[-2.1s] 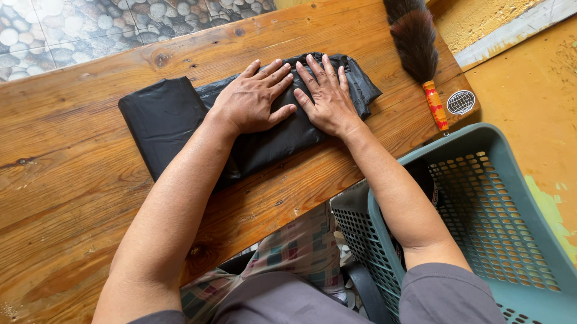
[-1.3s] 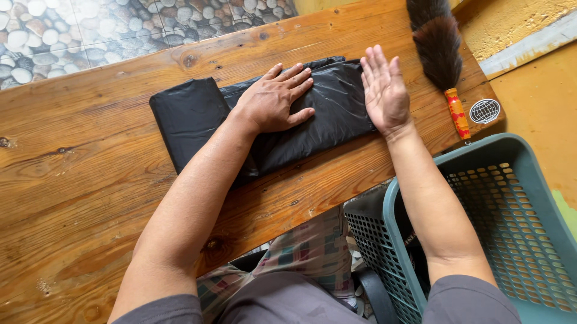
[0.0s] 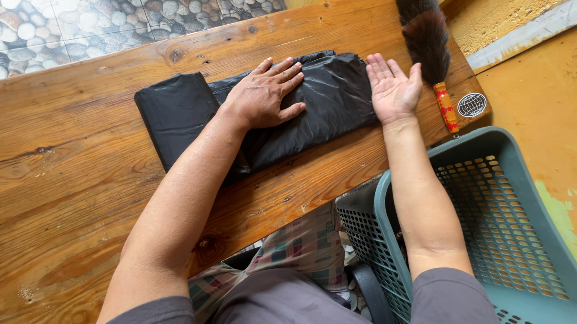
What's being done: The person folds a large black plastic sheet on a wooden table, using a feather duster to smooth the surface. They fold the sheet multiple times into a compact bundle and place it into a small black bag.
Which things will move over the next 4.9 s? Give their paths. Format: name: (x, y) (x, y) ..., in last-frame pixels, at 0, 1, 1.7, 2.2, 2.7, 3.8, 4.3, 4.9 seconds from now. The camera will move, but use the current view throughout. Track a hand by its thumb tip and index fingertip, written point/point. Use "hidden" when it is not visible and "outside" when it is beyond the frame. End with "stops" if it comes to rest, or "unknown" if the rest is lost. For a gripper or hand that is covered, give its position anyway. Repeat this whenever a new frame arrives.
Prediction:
black plastic sheet: (257, 115) (264, 117) (270, 114) (255, 115) (235, 123) (216, 133) stops
left hand: (305, 108)/(304, 74) (305, 108)/(304, 75) (302, 103)/(304, 73) (279, 73)/(281, 36) (246, 7)/(230, 30) (226, 141)/(186, 101) (211, 197)/(195, 132) (220, 208)/(210, 142)
right hand: (419, 63)/(390, 60) (337, 125)/(341, 128) (308, 122)/(317, 129) (312, 129)/(311, 116) (313, 138)/(294, 111) (249, 130)/(249, 96) (228, 144)/(217, 114) (225, 159)/(215, 129)

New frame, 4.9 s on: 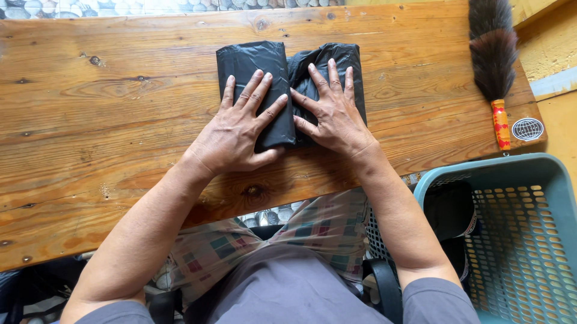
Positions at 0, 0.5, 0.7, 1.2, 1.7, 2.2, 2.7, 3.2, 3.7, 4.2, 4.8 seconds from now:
black plastic sheet: (291, 95) (291, 95) (292, 95) (292, 95) (292, 90) (294, 85) (273, 82) (249, 86) (245, 88) (253, 89) (261, 93)
left hand: (281, 157)/(287, 97) (286, 137)/(287, 103) (286, 138)/(292, 104) (287, 137)/(292, 104) (286, 139)/(304, 104) (285, 139)/(302, 105) (283, 139)/(283, 91) (243, 76)/(227, 56) (246, 78)/(215, 40) (240, 82)/(232, 52) (248, 87)/(235, 51)
right hand: (291, 119)/(287, 91) (293, 115)/(289, 86) (296, 111)/(303, 74) (339, 107)/(368, 90) (325, 113)/(375, 80) (312, 121)/(333, 105) (286, 128)/(309, 84) (280, 134)/(255, 99) (239, 139)/(233, 101) (229, 148)/(231, 104) (278, 84)/(308, 71)

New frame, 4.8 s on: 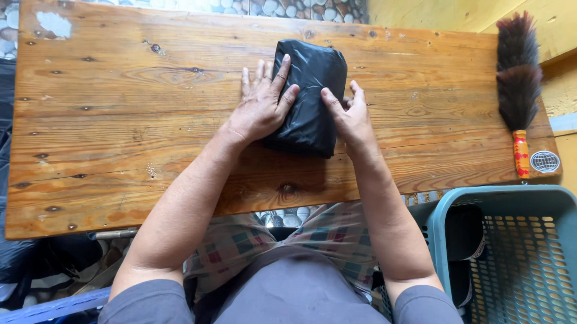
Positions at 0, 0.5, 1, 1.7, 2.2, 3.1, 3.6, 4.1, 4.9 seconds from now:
black plastic sheet: (305, 97) (330, 92) (311, 133) (305, 133) (303, 130) (301, 127) (296, 101) (292, 93) (292, 96)
left hand: (296, 90)/(287, 56) (315, 90)/(290, 78) (330, 108)/(296, 110) (315, 100)/(296, 92) (323, 125)/(292, 86) (291, 101)/(246, 69) (272, 81)/(248, 75) (262, 77)/(238, 71) (260, 77)/(239, 73)
right hand: (326, 91)/(349, 83) (338, 97)/(350, 89) (327, 105)/(335, 74) (314, 89)/(320, 99) (304, 88)/(318, 101) (316, 88)/(327, 101) (368, 66)/(367, 64) (335, 80)/(347, 69) (327, 81)/(332, 69)

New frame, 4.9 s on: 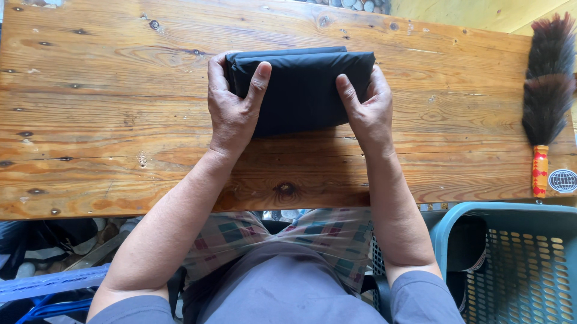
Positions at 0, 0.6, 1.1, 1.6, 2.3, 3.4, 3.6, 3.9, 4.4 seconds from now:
black plastic sheet: (299, 91) (296, 95) (292, 97) (291, 95) (297, 100) (301, 107) stops
left hand: (265, 67)/(243, 61) (261, 64)/(243, 65) (256, 62)/(241, 67) (256, 60)/(240, 65) (268, 64)/(247, 73) (320, 96)/(311, 69) (317, 99)/(310, 71) (317, 98)/(309, 69) (286, 65)/(251, 52)
right hand: (340, 77)/(346, 63) (345, 66)/(359, 98) (326, 73)/(340, 80) (336, 63)/(343, 80) (337, 68)/(337, 85) (315, 81)/(321, 54) (311, 87)/(315, 63) stops

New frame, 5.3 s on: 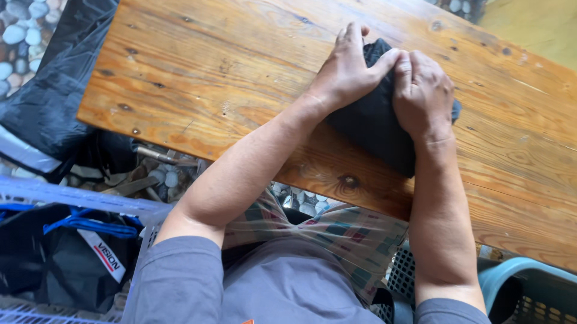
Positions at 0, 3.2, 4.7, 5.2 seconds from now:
black plastic sheet: (388, 108) (442, 84) (397, 93) (454, 84)
small black pouch with blue zipper: (88, 265) (348, 107) (332, 75) (343, 73)
left hand: (397, 54)/(369, 33) (358, 71)/(350, 46) (317, 13)/outside (402, 78)/(390, 43)
right hand: (403, 57)/(404, 74) (478, 29)/(471, 40) (432, 33)/(422, 42) (504, 29)/(480, 64)

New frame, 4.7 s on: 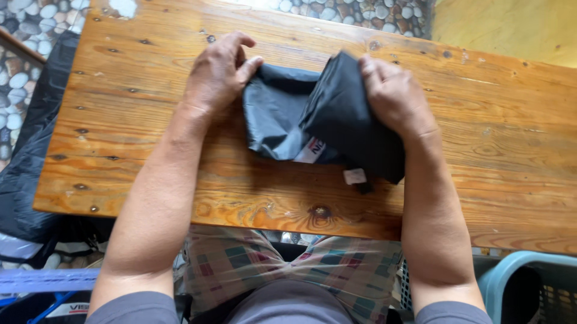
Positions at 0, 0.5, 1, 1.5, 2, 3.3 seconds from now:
black plastic sheet: (352, 117) (407, 95) (404, 90) (400, 95) (386, 80) (389, 89)
small black pouch with blue zipper: (288, 112) (295, 110) (278, 102) (274, 55) (270, 52) outside
left hand: (259, 62)/(253, 48) (350, 104)/(332, 74) (328, 82)/(320, 76) (320, 25)/(309, 31) (334, 23)/(331, 21) (357, 35)/(359, 32)
right hand: (365, 60)/(363, 66) (434, 40)/(425, 73) (438, 41)/(429, 57) (413, 81)/(426, 65) (387, 85)/(408, 55) (372, 78)/(375, 47)

